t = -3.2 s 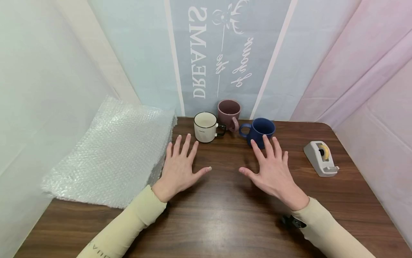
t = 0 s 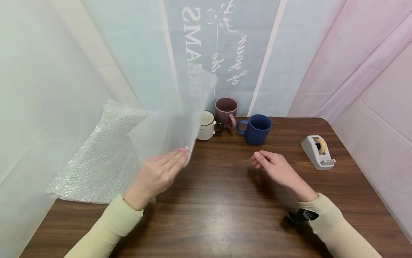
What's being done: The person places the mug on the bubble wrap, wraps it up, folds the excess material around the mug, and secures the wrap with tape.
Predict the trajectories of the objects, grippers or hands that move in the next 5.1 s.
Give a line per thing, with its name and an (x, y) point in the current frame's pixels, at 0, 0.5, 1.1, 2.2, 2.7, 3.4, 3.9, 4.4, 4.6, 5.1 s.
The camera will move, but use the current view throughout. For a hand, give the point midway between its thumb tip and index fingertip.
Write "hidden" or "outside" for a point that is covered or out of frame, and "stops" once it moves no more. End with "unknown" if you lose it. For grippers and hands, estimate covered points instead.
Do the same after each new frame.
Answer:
bubble wrap sheet: (173, 122) (224, 151) (227, 169) (227, 170) (228, 179) (230, 183) stops
left hand: (186, 159) (209, 192) (210, 206) (193, 163) (196, 172) (199, 177) unknown
right hand: (257, 157) (281, 143) (284, 161) (266, 160) (265, 178) (265, 174) (244, 141) (226, 122) (221, 124) (218, 128)

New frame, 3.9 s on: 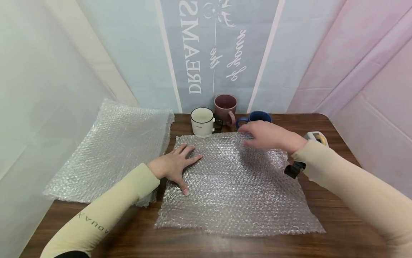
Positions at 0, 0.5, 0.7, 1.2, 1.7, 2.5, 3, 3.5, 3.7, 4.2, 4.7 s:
white mug with black handle: (202, 122) (202, 122) (202, 122) (202, 122) (214, 124) (226, 156) stops
right hand: (244, 138) (225, 120) (221, 122) (218, 126) (233, 130) (245, 162) (250, 164) (253, 173) stops

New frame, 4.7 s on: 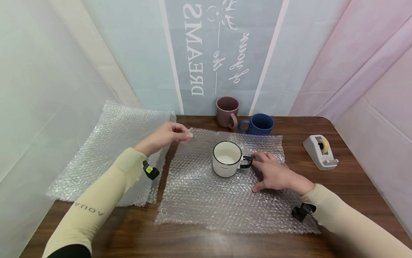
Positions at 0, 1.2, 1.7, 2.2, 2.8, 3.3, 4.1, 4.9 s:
bubble wrap sheet: (230, 181) (232, 183) (233, 183) (232, 184) (233, 184) (225, 180) (223, 175) (223, 173)
left hand: (193, 137) (224, 151) (219, 159) (218, 161) unknown
right hand: (255, 178) (255, 177) (265, 175) (292, 189) (293, 200) (282, 173) (255, 163) (241, 168)

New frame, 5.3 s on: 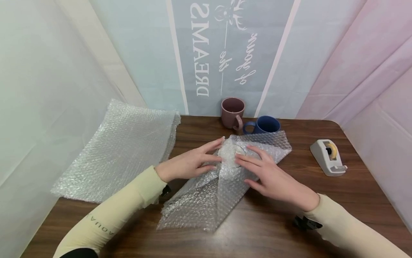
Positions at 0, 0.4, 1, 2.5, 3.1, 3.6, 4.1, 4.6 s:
bubble wrap sheet: (227, 176) (226, 176) (226, 177) (231, 171) (230, 169) (232, 169) (236, 171) (241, 171)
left hand: (222, 166) (216, 165) (190, 192) (206, 143) (220, 137) (229, 138) (232, 147) (233, 156)
right hand: (244, 172) (242, 172) (242, 172) (237, 175) (232, 179) (235, 182) (252, 174) (286, 172)

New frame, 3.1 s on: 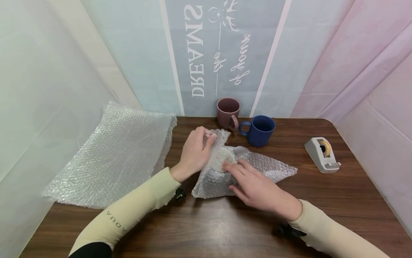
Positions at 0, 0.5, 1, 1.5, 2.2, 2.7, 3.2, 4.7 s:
bubble wrap sheet: (227, 168) (229, 169) (232, 171) (237, 171) (237, 171) (238, 169) (229, 168) (223, 170)
left hand: (216, 137) (225, 138) (227, 147) (229, 156) (224, 175) (224, 175) (225, 176) (215, 165)
right hand: (229, 179) (232, 181) (248, 173) (281, 170) (291, 179) (284, 161) (257, 150) (223, 168)

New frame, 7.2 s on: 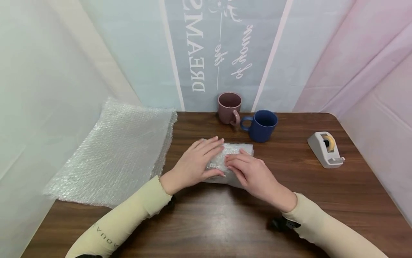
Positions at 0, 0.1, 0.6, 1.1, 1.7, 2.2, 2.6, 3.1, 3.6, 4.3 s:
bubble wrap sheet: (225, 162) (225, 162) (228, 163) (232, 164) (233, 164) (233, 164) (233, 164) (233, 164) (233, 164) hidden
left hand: (227, 163) (226, 163) (223, 170) (228, 169) (224, 171) stops
right hand: (230, 169) (230, 172) (237, 167) (241, 162) (255, 159) (340, 152) (340, 154) (342, 155) (353, 149) (359, 160)

